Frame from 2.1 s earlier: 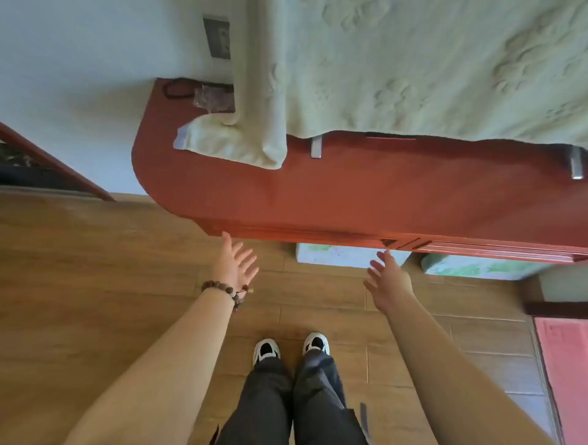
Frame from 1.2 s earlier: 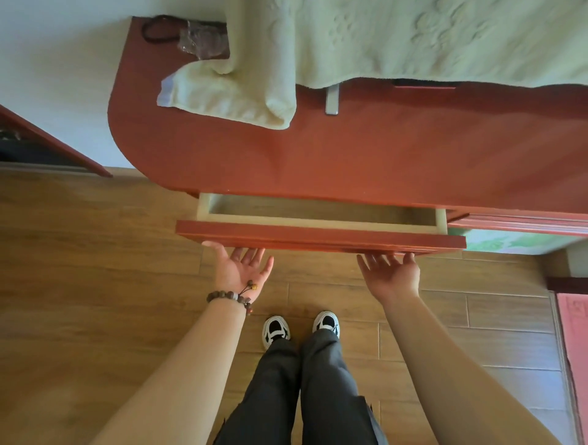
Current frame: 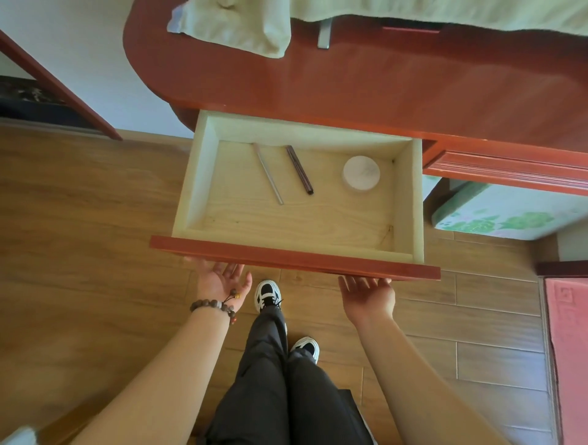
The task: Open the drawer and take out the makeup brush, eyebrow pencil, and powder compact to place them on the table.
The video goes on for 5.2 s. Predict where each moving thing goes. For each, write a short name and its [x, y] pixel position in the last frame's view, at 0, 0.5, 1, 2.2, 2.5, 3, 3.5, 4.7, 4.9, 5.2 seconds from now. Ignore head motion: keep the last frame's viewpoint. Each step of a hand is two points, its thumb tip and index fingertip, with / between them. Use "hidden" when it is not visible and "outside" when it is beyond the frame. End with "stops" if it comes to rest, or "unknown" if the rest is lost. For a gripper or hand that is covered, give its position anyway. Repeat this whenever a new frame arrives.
thin pale pink makeup brush: [269, 174] [269, 174] [269, 174] [292, 144] [348, 52] [342, 57] [341, 63] stops
dark eyebrow pencil: [300, 170] [300, 170] [300, 170] [300, 170] [300, 170] [300, 170] [300, 170] [415, 67] [428, 59] [423, 68]
round white powder compact: [361, 172] [361, 172] [361, 172] [356, 167] [403, 80] [384, 64] [389, 66] stops
left hand: [194, 252]/[230, 253] [220, 266]/[243, 271] [274, 191]/[264, 177] [294, 165]/[295, 148] [349, 70]/[346, 54] [348, 58]/[335, 57] [326, 59]/[304, 48] [321, 92]/[290, 62] stops
right hand: [376, 275]/[364, 261] [369, 283]/[357, 275] [350, 205]/[345, 203] [344, 174]/[349, 142] [385, 87]/[410, 52] [367, 77]/[388, 41] [368, 55]/[386, 36] [412, 86]/[416, 88] [429, 67]/[430, 76] [422, 74]/[426, 83]

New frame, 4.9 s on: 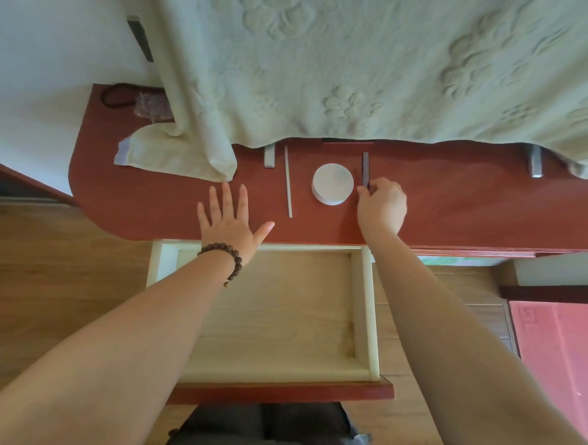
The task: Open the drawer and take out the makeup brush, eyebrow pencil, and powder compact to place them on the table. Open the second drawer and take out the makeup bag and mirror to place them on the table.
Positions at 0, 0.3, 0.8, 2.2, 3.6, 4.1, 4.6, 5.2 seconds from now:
red-fronted wooden drawer: [262, 393] [262, 393] [262, 393] [255, 348] [266, 247] [256, 244] stops
left hand: [271, 218]/[240, 184] [271, 218]/[240, 184] [271, 218]/[241, 185] [258, 376]/[192, 344] [246, 258]/[187, 238] [254, 277]/[232, 254] [366, 304]/[346, 267] [483, 300]/[451, 275]
right hand: [366, 186]/[369, 191] [363, 187]/[367, 194] [366, 199]/[378, 195] [313, 396]/[368, 367] [319, 241]/[369, 244] [336, 273]/[372, 258] [455, 337]/[486, 319] [539, 300]/[543, 278]

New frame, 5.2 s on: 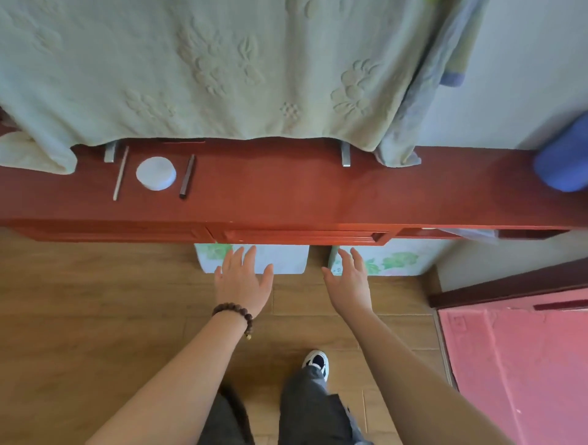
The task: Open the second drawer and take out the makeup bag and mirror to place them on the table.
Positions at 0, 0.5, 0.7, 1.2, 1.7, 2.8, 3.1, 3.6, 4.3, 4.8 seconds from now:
red-fronted wooden drawer: [303, 236] [303, 236] [305, 237] [310, 241] [307, 296] [311, 340] stops
cream makeup pouch: hidden hidden hidden hidden [276, 269] [276, 269] [276, 269] [272, 278] [265, 271] [234, 199]
yellow hand mirror: hidden hidden hidden hidden [330, 286] [330, 286] [330, 286] [338, 280] [328, 258] [302, 174]
left hand: [269, 264]/[253, 247] [283, 247]/[244, 242] [279, 223]/[241, 237] [280, 225]/[241, 240] [279, 285]/[241, 296] [289, 328]/[265, 312] [288, 286]/[251, 267] [289, 287]/[255, 278] [265, 275]/[252, 265] [234, 204]/[220, 198]
right hand: [327, 265]/[341, 248] [356, 238]/[354, 244] [377, 228]/[354, 244] [380, 236]/[349, 241] [389, 294]/[358, 292] [344, 338]/[336, 340] [319, 296]/[323, 278] [314, 298]/[303, 286] [309, 277]/[302, 265] [290, 197]/[273, 190]

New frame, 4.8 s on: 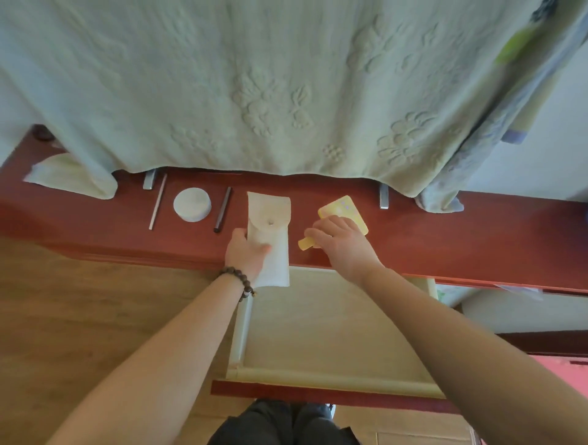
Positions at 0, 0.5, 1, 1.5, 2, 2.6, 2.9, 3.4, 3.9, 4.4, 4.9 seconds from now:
red-fronted wooden drawer: [340, 397] [340, 397] [340, 397] [340, 397] [340, 397] [340, 397] [339, 397] [340, 356] [335, 297] [329, 276] [333, 274]
cream makeup pouch: [268, 239] [270, 221] stops
yellow hand mirror: [340, 218] [318, 211] stops
left hand: [268, 244]/[254, 236] [266, 223]/[257, 212] [283, 245]/[265, 210] [289, 259]/[275, 224] [292, 286]/[272, 252] [318, 418]/[235, 407] [321, 403]/[243, 383] [313, 370]/[249, 338] [310, 300]/[252, 287] [302, 276]/[248, 264] [298, 276]/[266, 265]
right hand: [327, 243]/[310, 234] [317, 237]/[298, 234] [300, 251]/[299, 223] [289, 258]/[300, 229] [315, 302]/[327, 266] [385, 440]/[446, 411] [383, 430]/[425, 398] [383, 391]/[419, 356] [377, 314]/[430, 311] [371, 285]/[419, 280] [386, 290]/[423, 276]

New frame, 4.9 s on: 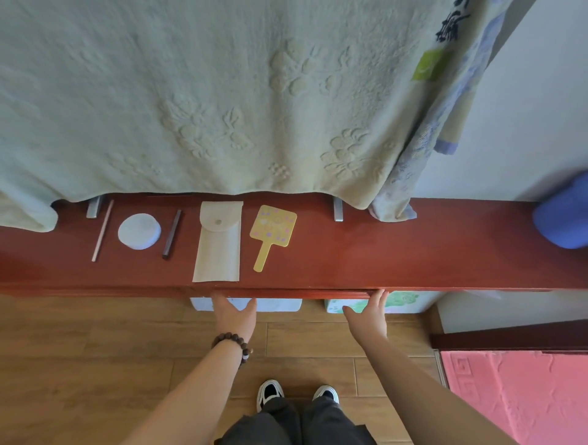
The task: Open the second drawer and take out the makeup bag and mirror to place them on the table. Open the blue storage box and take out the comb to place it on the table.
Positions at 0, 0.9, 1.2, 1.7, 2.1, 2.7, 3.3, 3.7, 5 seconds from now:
round blue lid with yellow knob: outside outside outside outside outside [549, 192] [484, 229] stops
left hand: [254, 298]/[221, 289] [486, 267]/[469, 230] [584, 240]/[563, 206] outside outside [565, 182]/[553, 179] [557, 214]/[547, 193] outside outside
right hand: [346, 305]/[382, 287] [564, 305]/outside outside outside outside outside outside outside outside

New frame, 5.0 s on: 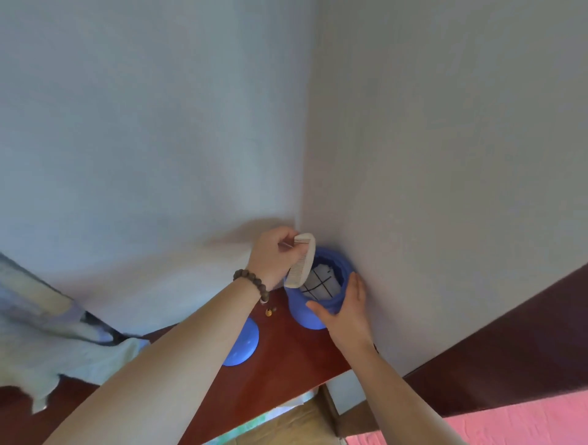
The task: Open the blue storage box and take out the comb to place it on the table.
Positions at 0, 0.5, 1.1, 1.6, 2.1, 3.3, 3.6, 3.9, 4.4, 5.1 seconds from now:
round blue lid with yellow knob: [239, 341] [239, 341] [239, 341] [239, 341] [239, 341] [318, 270] [324, 275] [324, 274] [320, 278] hidden
cream comb: [300, 261] [177, 339] outside outside outside stops
left hand: [305, 245]/[302, 245] [170, 315]/[166, 318] outside outside/[7, 435] [178, 374]/[176, 357] [315, 268]/[311, 259] [321, 269]/[317, 260] [324, 272]/[316, 257] [213, 343]/[195, 321] outside
right hand: [307, 300]/[353, 272] [253, 326]/[287, 286] outside/[129, 393] [103, 443]/[128, 392] [209, 390]/[229, 349] [316, 308]/[349, 271] [317, 309]/[348, 271] [317, 308]/[351, 271] [253, 346]/[267, 304] outside

